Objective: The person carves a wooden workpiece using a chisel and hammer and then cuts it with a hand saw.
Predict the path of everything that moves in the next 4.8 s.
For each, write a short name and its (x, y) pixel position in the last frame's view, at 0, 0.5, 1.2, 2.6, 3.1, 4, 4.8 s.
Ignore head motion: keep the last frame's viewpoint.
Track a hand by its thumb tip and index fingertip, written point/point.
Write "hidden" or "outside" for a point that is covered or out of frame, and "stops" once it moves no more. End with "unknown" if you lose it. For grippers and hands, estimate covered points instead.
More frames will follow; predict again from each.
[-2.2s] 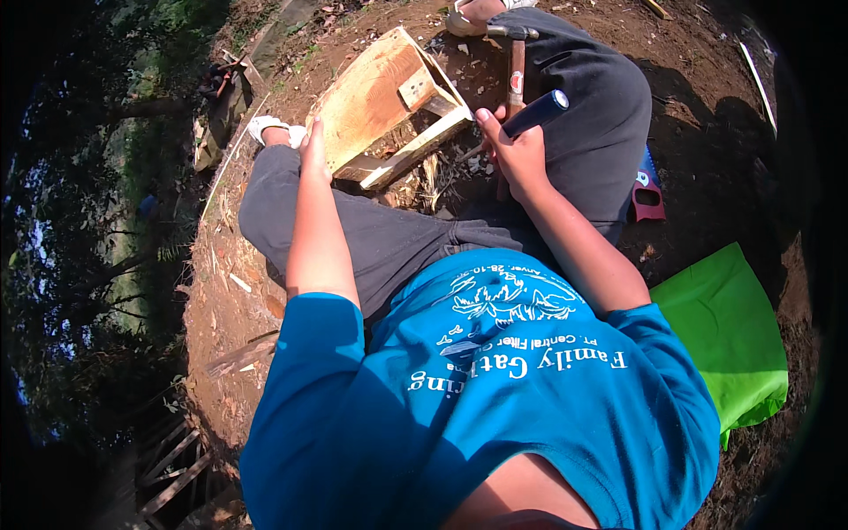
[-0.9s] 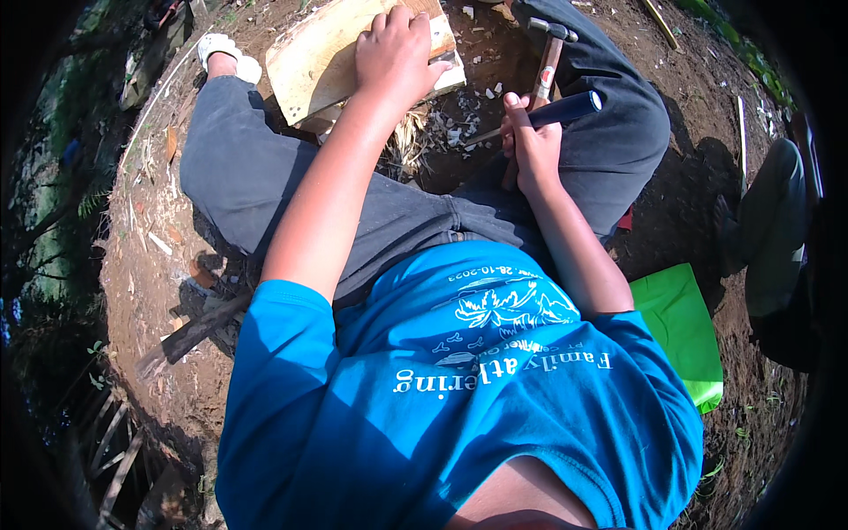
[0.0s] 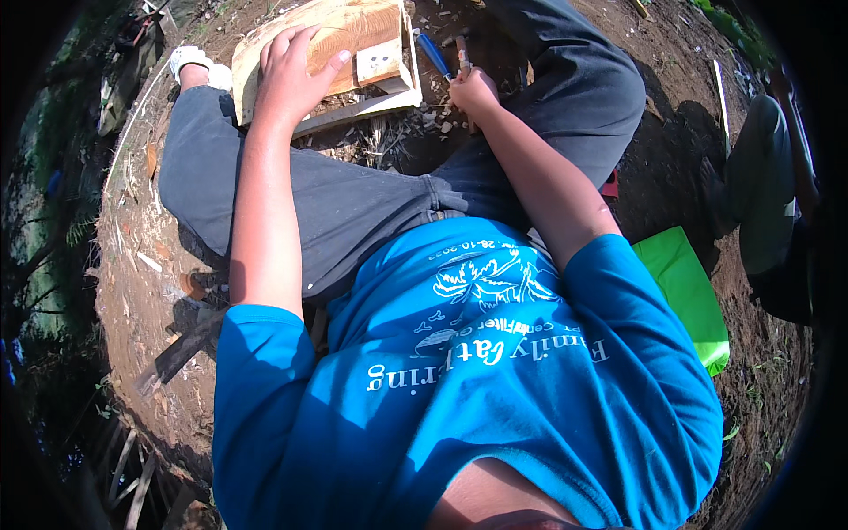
small wooden stool: (334, 64) (341, 60) (337, 59) (301, 46) (319, 46) (314, 53) (322, 59)
wooden-handled hammer: (465, 69) (474, 66) (459, 88) stops
red-handled hand saw: (610, 184) (610, 184) (609, 170) (402, 31) (376, 30) (417, 73) (440, 82)
left hand: (346, 57)/(320, 26) (309, 35)/(267, 21) (305, 6)/(285, 11) (232, 9)/(231, 20) (270, 10)/(239, 7) (253, 13)/(225, 18) (259, 17)/(227, 21)
right hand: (451, 79)/(464, 81) (455, 67)/(475, 55) (585, 182)/(596, 173) (491, 78)/(484, 96) (432, 78)/(437, 95) (467, 143)/(472, 149) (499, 154)/(499, 161)

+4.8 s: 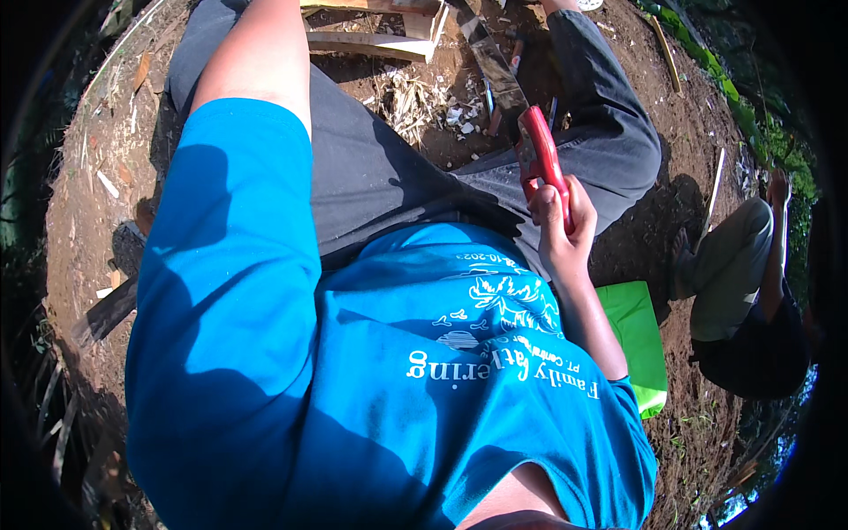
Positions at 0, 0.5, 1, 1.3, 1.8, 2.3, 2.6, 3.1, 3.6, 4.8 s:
small wooden stool: (371, 16) (374, 17) (368, 17) (372, 14) (370, 10) (365, 8) (365, 12) (364, 8) (364, 1) outside
red-handled hand saw: (510, 93) (527, 106) (532, 110) (509, 55) (513, 51) (508, 35) (518, 63) (514, 38) (504, 22) (461, 39)
right hand: (540, 182)/(531, 186) (568, 199)/(559, 206) (571, 202)/(562, 204) (541, 132)/(536, 145) (545, 122)/(542, 135) (530, 106)/(529, 118) (550, 135)/(550, 148) (544, 109)/(541, 122) (536, 96)/(539, 114) (504, 158)/(499, 157)

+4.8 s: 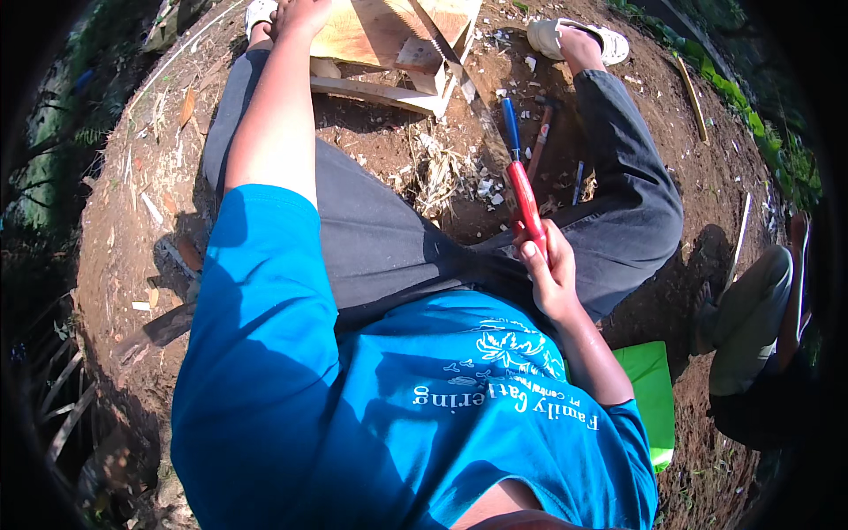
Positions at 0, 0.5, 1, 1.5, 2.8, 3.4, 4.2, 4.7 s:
small wooden stool: (387, 42) (368, 39) (379, 34) (370, 40) hidden hidden hidden hidden
red-handled hand saw: (488, 122) (475, 116) (474, 114) (494, 157) (474, 81) (464, 61) (463, 73) (465, 59)
left hand: outside (347, 47)/(370, 32) (345, 42)/(372, 29) (352, 46)/(376, 24) unknown
right hand: (523, 243)/(520, 239) (514, 238)/(507, 232) (506, 226)/(505, 235) (535, 268)/(527, 273) (508, 171)/(502, 182) (505, 134)/(495, 148) (500, 153)/(490, 160) (510, 130)/(498, 141)

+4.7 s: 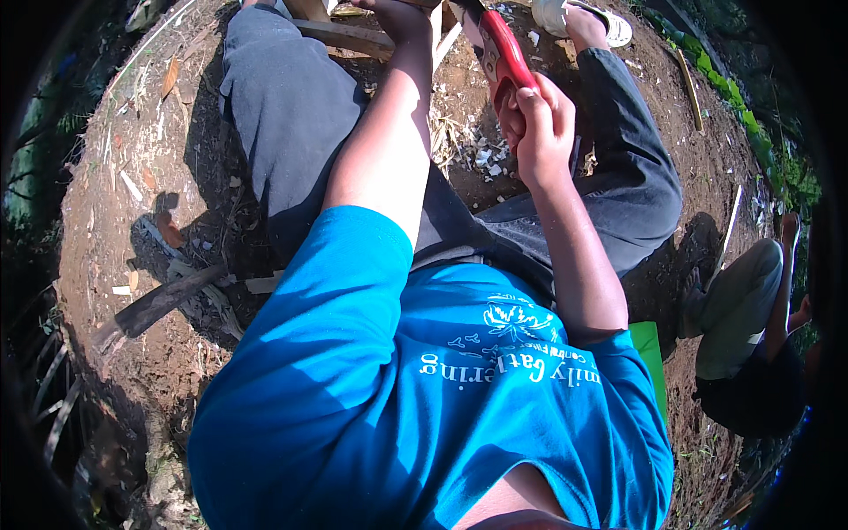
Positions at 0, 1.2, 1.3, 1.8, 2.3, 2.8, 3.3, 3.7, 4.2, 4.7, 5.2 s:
small wooden stool: hidden hidden hidden outside outside outside outside outside outside outside (388, 5)
red-handled hand saw: (477, 21) (484, 16) (483, 16) (521, 25) (522, 46) (555, 41) (583, 44) (567, 44) (560, 51) (555, 47) (604, 46)
right hand: (522, 95)/(508, 107) (509, 91)/(501, 113) (515, 89)/(506, 111) (572, 91)/(552, 103) (597, 113)/(580, 124) (608, 113)/(586, 118) (620, 115)/(597, 117) (606, 108)/(585, 112) (605, 110)/(584, 115) (613, 120)/(590, 122) (636, 145)/(613, 133)

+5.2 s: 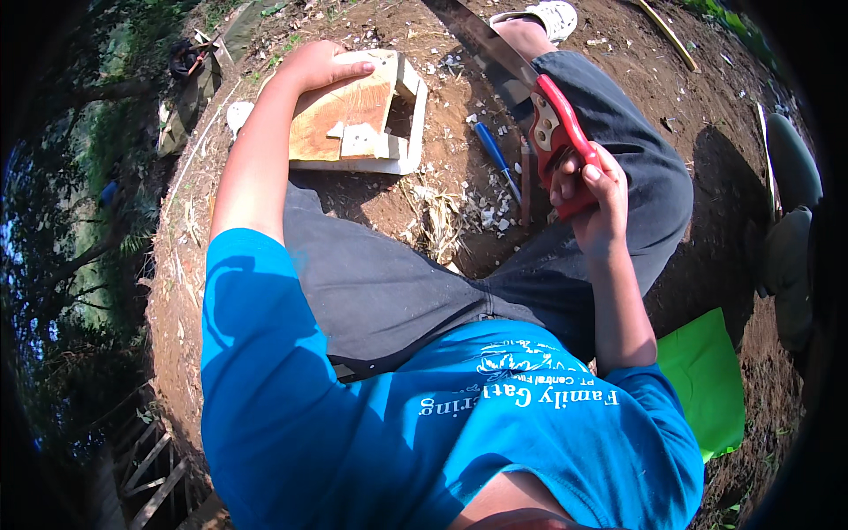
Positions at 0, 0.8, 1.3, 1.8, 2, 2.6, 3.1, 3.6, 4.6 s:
small wooden stool: (352, 113) (351, 123) (366, 143) (367, 153) (369, 156) (369, 154) (367, 153) (366, 158) (371, 163)
red-handled hand saw: (517, 79) (549, 82) (469, 111) (461, 111) (444, 112) (426, 123) (450, 150) (465, 161) (434, 126)
left hand: (370, 73)/(338, 69) (294, 51)/(316, 76) (318, 93)/(310, 112) (322, 94)/(301, 97) (367, 82)/(328, 67) (352, 95)/(341, 69) (362, 85)/(339, 68) (369, 85)/(338, 65) (371, 82)/(344, 64)
right hand: (589, 170)/(568, 164) (622, 175)/(593, 162) (524, 187)/(519, 194) (517, 195)/(516, 205) (489, 194)/(501, 210) (470, 197)/(492, 214) (496, 232)/(509, 244) (508, 251)/(515, 261) (472, 191)/(478, 208)

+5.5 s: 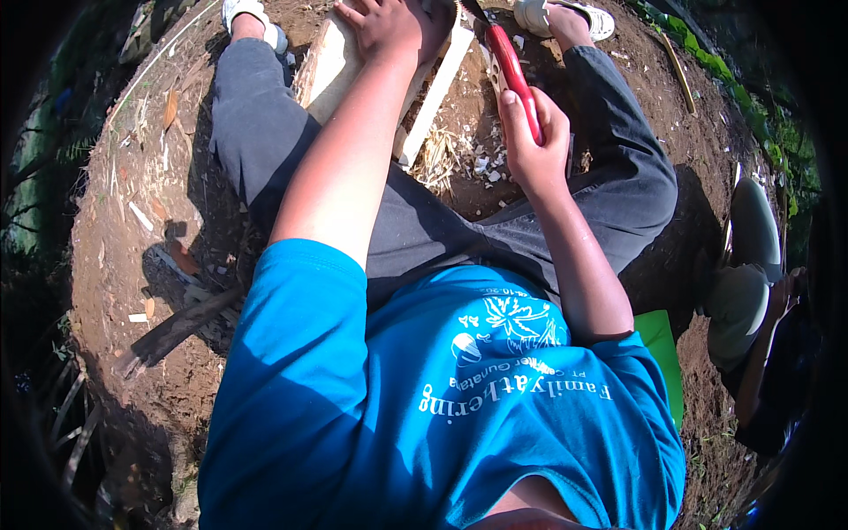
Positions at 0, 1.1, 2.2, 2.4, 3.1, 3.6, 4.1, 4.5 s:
red-handled hand saw: (488, 26) (495, 16) (485, 13) (522, 81) (491, 2) outside (501, 34) (586, 157)
right hand: (504, 93)/(505, 116) (519, 57)/(514, 82) (506, 54)/(505, 77) (553, 157)/(543, 165) (519, 43)/(520, 69) (485, 9)/(485, 22) (529, 87)/(525, 111) (635, 294)/(612, 270)

